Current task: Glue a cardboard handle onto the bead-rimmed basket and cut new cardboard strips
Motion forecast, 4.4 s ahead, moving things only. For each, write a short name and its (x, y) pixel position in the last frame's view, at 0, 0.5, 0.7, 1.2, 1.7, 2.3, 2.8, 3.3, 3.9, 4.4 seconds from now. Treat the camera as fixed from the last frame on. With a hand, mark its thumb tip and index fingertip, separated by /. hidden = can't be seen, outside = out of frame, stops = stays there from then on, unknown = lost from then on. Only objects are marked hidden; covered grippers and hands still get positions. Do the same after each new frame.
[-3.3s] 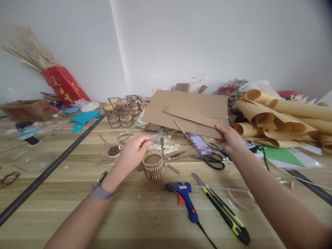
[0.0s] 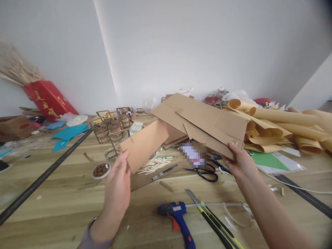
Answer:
large cardboard sheet: (201, 120) (175, 140) (167, 149) (161, 151) stops
wide cardboard strip: (207, 128) (185, 143) (178, 149) (173, 153) (173, 156) (172, 158) (159, 159) (161, 161) (160, 161) (165, 155)
small rectangular cardboard piece: hidden (147, 205) (149, 210) (151, 186) (152, 176) (157, 177) (158, 180) (155, 179) (157, 180) hidden
right hand: (226, 143)/(232, 139) (208, 146)/(209, 142) (200, 152)/(201, 148) (194, 158)/(195, 156) (193, 159)/(195, 152) (193, 167)/(191, 158) (183, 165)/(180, 156) (183, 167)/(181, 161) (181, 158)/(180, 158) (182, 158)/(182, 158)

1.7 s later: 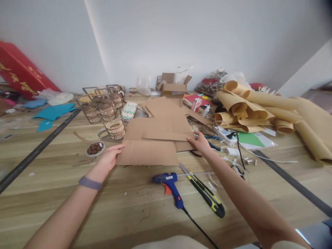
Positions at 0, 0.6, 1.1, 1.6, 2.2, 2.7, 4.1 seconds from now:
wide cardboard strip: (167, 136) (166, 138) (154, 138) (156, 140) (156, 141) (160, 135) (153, 148)
small rectangular cardboard piece: (147, 154) (152, 154) (153, 157) (150, 156) (152, 157) hidden (153, 160)
left hand: (122, 151)/(125, 145) (127, 151)/(129, 145) (128, 145)/(130, 145) (126, 152)/(129, 146) (128, 153)/(131, 147) unknown
right hand: (186, 138)/(188, 132) (186, 145)/(184, 137) (177, 143)/(174, 135) (176, 145)/(175, 140) (175, 137)/(174, 137) (177, 137)/(176, 137) (175, 150)/(178, 150)

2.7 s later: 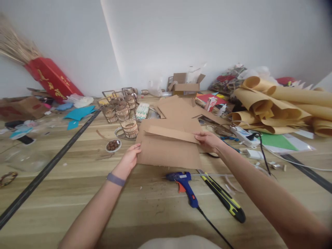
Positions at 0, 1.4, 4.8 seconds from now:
wide cardboard strip: (173, 134) (165, 147) (161, 118)
small rectangular cardboard piece: hidden (165, 159) (149, 158)
blue hot glue gun: (183, 183) (183, 183) (190, 180)
right hand: (190, 137)/(189, 137) (189, 150)/(191, 151) (199, 193)/(195, 177)

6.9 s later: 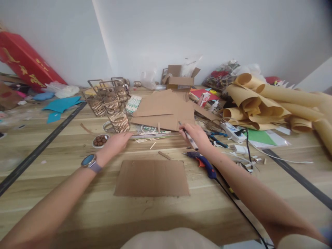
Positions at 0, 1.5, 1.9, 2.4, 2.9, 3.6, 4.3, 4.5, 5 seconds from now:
small rectangular cardboard piece: (153, 178) (152, 163) (154, 164) (154, 163) (153, 161) (154, 162) stops
long narrow cardboard strip: (153, 136) (154, 180) (158, 178) (159, 177) (160, 176) (158, 177) (159, 176) (157, 176) (156, 177)
black and clear pen: (188, 137) (189, 177) stops
left hand: (123, 139)/(131, 137) (128, 194)/(128, 186) (130, 188)/(128, 186) (143, 181)/(149, 176) (145, 180)/(154, 176) (145, 181)/(154, 177) (145, 181)/(154, 178) (145, 181)/(154, 177) (134, 186)/(141, 177)
right hand: (181, 130)/(178, 130) (181, 175)/(177, 171) (186, 172)/(180, 170) (188, 174)/(184, 176) (189, 174)/(185, 174) (187, 175)/(184, 173) stops

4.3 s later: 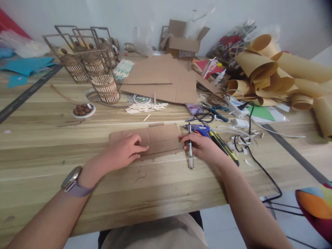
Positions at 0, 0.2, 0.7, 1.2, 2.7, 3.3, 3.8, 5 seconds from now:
small rectangular cardboard piece: (148, 134) (147, 135) (139, 140) (140, 142) (143, 139) (147, 140) (148, 139) (159, 138)
left hand: (138, 153)/(148, 150) (138, 153)/(148, 149) (125, 158)/(133, 149) (124, 157)/(133, 150) (124, 157)/(141, 145) (128, 145)/(155, 146) (132, 155)/(159, 146) unknown

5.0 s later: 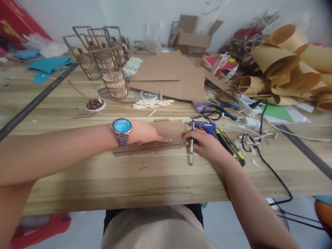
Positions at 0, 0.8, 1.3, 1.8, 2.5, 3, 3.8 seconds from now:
black and clear pen: (192, 143) (203, 138) (190, 145) (187, 145) (212, 140) (190, 145) (175, 156)
right hand: (188, 142)/(183, 141) (191, 135)/(185, 139) (170, 145)/(168, 147) (168, 146)/(166, 148) (196, 138)/(196, 141) (172, 146)/(172, 148) (157, 155)/(153, 153)

